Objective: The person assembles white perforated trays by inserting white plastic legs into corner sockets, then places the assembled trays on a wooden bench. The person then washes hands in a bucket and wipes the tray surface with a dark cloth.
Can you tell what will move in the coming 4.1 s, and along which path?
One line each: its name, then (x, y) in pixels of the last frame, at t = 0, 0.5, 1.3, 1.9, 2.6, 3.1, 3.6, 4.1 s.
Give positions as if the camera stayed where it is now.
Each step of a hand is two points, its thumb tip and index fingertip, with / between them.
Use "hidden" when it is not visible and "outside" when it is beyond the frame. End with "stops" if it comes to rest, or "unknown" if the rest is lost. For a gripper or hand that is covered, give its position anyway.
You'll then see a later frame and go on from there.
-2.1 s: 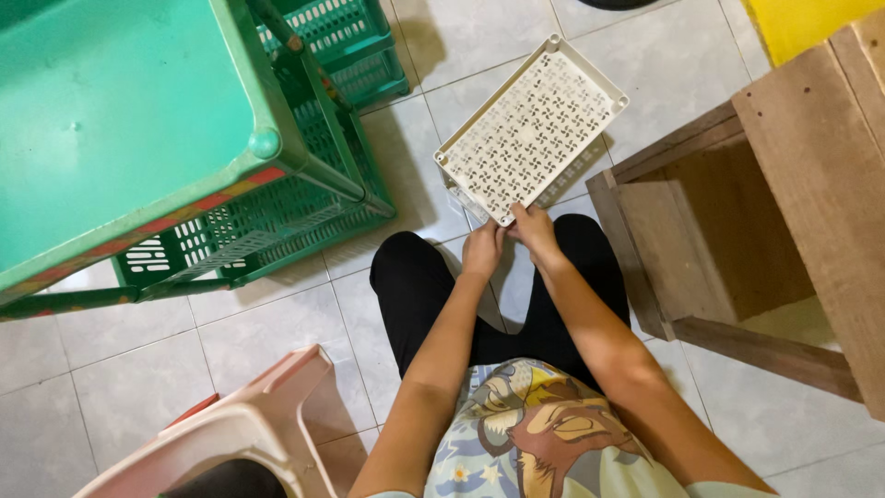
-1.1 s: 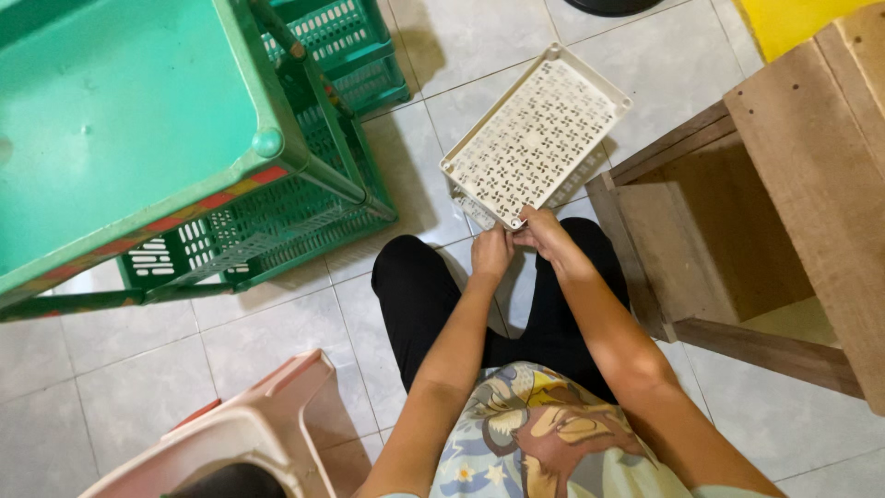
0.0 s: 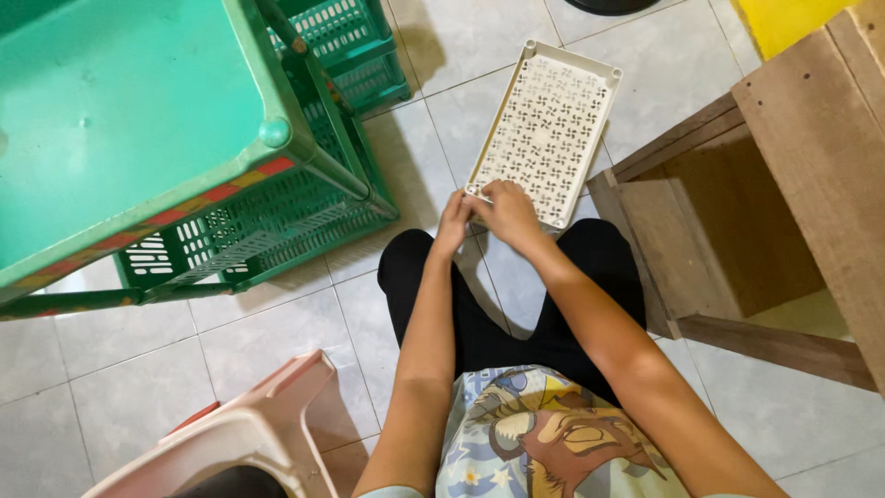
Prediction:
white perforated tray: hidden hidden hidden hidden hidden (523, 202) (514, 238) (544, 208)
left hand: (469, 195)/(474, 185) (479, 211)/(480, 198) (473, 202)/(487, 208) (474, 200)/(488, 210) (482, 215)/(481, 206) (485, 212)/(484, 215) (484, 234)/(468, 227) (455, 221)/(472, 220)
right hand: (474, 201)/(488, 193) (485, 215)/(483, 198) (485, 220)/(492, 182) (489, 222)/(484, 204) (477, 217)/(473, 203) (504, 217)/(496, 202) (590, 181)/(613, 165) (589, 177)/(602, 182)

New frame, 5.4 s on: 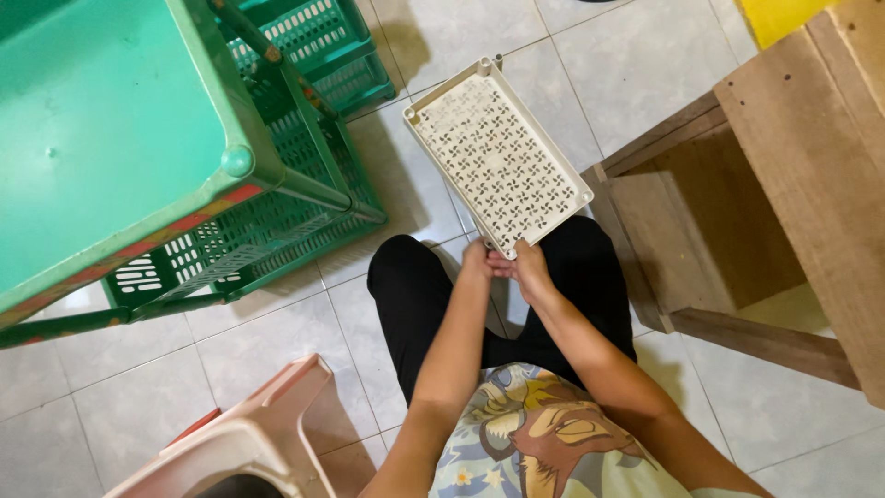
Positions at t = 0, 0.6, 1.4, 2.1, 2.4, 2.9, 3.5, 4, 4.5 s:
white perforated tray: (496, 158) (480, 151) (501, 153) (488, 125) (493, 161) (483, 129) (839, 115) outside outside
left hand: (489, 237)/(502, 239) (507, 239)/(525, 254) (512, 227)/(528, 230) (512, 223)/(528, 234) (428, 230)/(457, 231) (443, 150)/(441, 133) outside outside outside
right hand: (516, 242)/(497, 244) (524, 217)/(524, 228) (524, 229)/(526, 231) (531, 222)/(519, 225) (557, 231)/(544, 223) (595, 199)/(612, 182) outside outside outside

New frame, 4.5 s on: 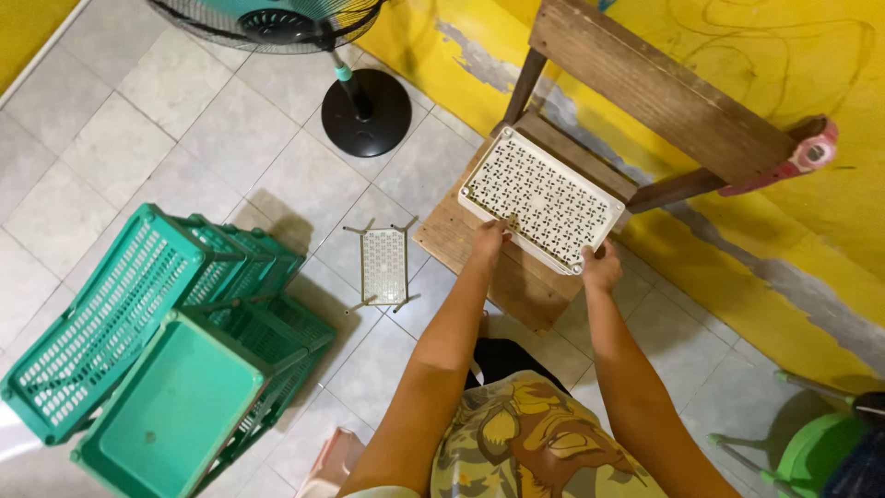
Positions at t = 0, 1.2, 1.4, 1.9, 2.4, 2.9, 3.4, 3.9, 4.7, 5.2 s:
white perforated tray: (541, 199) (518, 227) stops
white perforated tray: (384, 267) (384, 267) (384, 267) (387, 286) (391, 280) (389, 286) (390, 284) (388, 296) stops
white plastic leg: (405, 302) (405, 302) (405, 302) (409, 323) (410, 320) (414, 322) (415, 297) (395, 273) (530, 212) hidden
white plastic leg: (409, 224) (409, 224) (409, 224) (409, 224) (409, 224) (409, 224) (409, 224) (409, 224) (409, 224) (432, 287)
left hand: (507, 215)/(508, 216) (334, 358)/(341, 354) (361, 345)/(367, 342) (394, 324)/(392, 318) (405, 329)/(398, 316) (407, 325)/(399, 316) (400, 321)/(396, 317) (373, 294)/(378, 286) (488, 229)/(514, 228) (387, 289)/(392, 288)
right hand: (584, 243)/(604, 231) (364, 347)/(363, 341) (375, 342)/(377, 326) (392, 330)/(384, 325) (392, 328)/(391, 325) (383, 326)/(389, 331) (388, 300)/(386, 294) (384, 301)/(386, 290) (525, 247)/(528, 241) (411, 297)/(415, 286)

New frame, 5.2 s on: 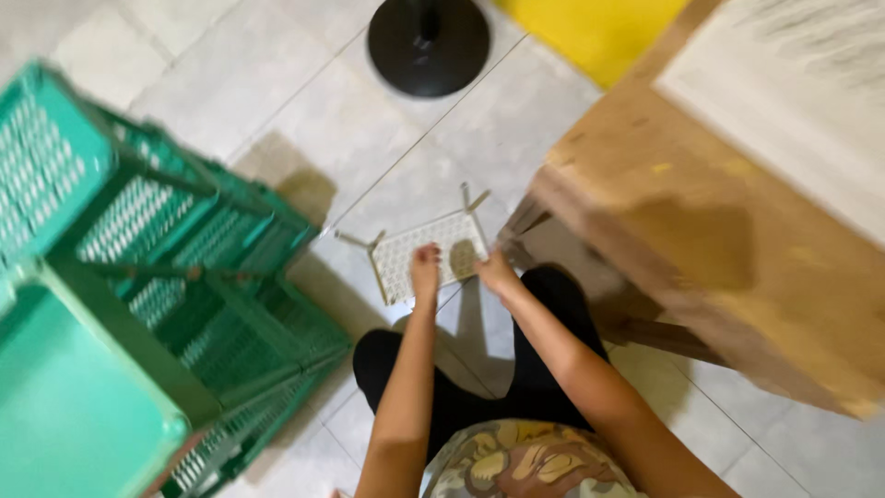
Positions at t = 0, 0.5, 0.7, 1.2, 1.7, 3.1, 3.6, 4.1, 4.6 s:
white perforated tray: (430, 257) (426, 253) (428, 246) (432, 236) (426, 242) (426, 243) (426, 243) (433, 251) (447, 243)
white plastic leg: (495, 253) (487, 279) (485, 283) (476, 288) (473, 265) hidden hidden hidden hidden
white plastic leg: (465, 196) (465, 196) (465, 196) (465, 196) (465, 196) hidden (492, 251) (480, 289) (483, 298)
left hand: (431, 237)/(438, 239) (476, 285)/(460, 273) (476, 293)/(467, 276) (470, 294)/(462, 280) (458, 286)/(452, 279) (762, 143)/(797, 137) (462, 249)/(466, 249) (491, 302)/(482, 289) (488, 316)/(482, 288)
right hand: (471, 258)/(480, 240) (472, 283)/(471, 262) (470, 288)/(468, 273) (458, 295)/(452, 290) (450, 271)/(456, 263) (836, 204)/(839, 198) (493, 254)/(498, 228) (481, 295)/(476, 284) (481, 301)/(478, 295)

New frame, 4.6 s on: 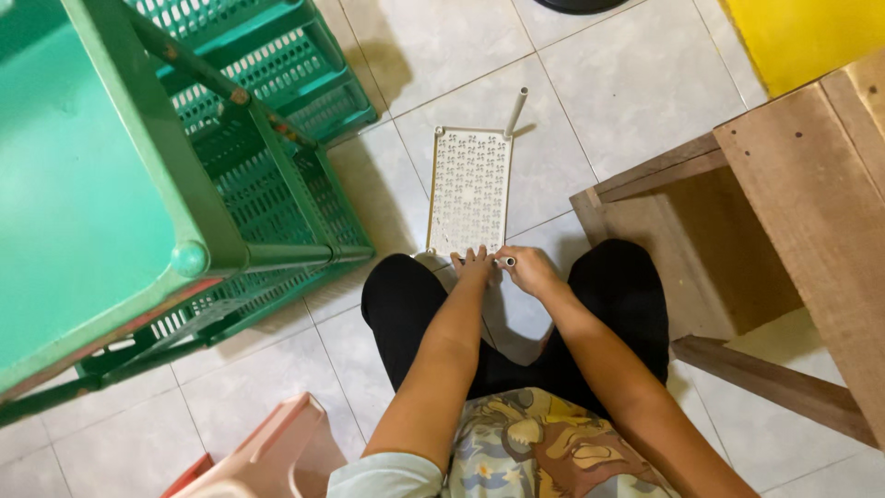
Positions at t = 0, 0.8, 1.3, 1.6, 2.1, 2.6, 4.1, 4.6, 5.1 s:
white perforated tray: (469, 194) (463, 189) (460, 189) (456, 190) (456, 190) (456, 190) (463, 194) (485, 184) (480, 184)
white plastic leg: (505, 261) (506, 260) (518, 232) (536, 167) outside hidden hidden hidden hidden
white plastic leg: (516, 112) (516, 112) (516, 112) (516, 112) (516, 112) (516, 112) (515, 244) (491, 255) (515, 211)
left hand: (489, 282)/(492, 251) (490, 290)/(489, 247) (488, 272)/(481, 246) (496, 194)/(494, 183) outside outside (487, 232)/(474, 231) (483, 243)/(478, 246) (479, 242)/(468, 244)
right hand: (498, 264)/(497, 257) (507, 260)/(497, 259) (513, 243)/(511, 247) (541, 199)/(544, 168) outside outside (518, 267)/(509, 253) (496, 259)/(484, 255) (498, 224)/(508, 221)

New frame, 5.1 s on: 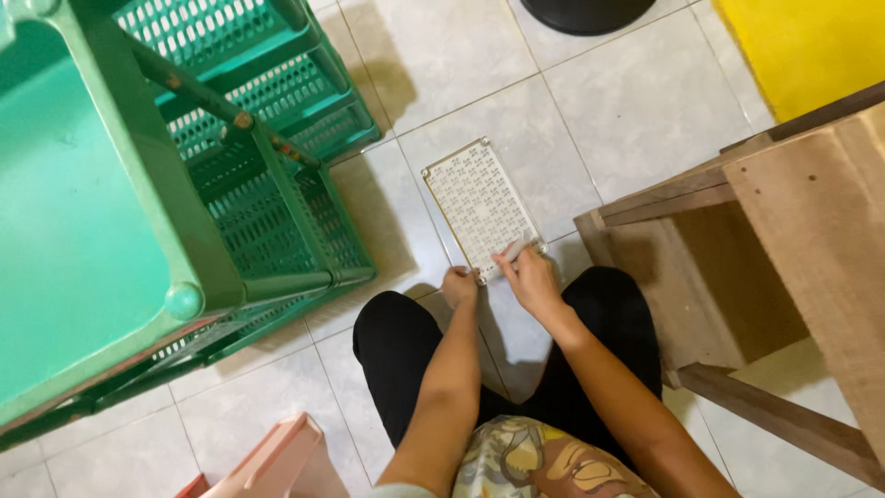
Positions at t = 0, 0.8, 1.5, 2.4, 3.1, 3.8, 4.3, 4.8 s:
white perforated tray: (481, 210) (529, 240) (529, 240) (495, 218) (493, 91) hidden hidden hidden
white plastic leg: (513, 250) outside hidden hidden hidden hidden hidden hidden
left hand: (476, 270)/(465, 271) outside (549, 225)/(550, 210) (466, 237)/(458, 257) (390, 205)/(418, 219) unknown
right hand: (496, 257)/(507, 254) outside (566, 240)/(570, 224) (537, 229)/(546, 227) (640, 225)/(662, 191) unknown

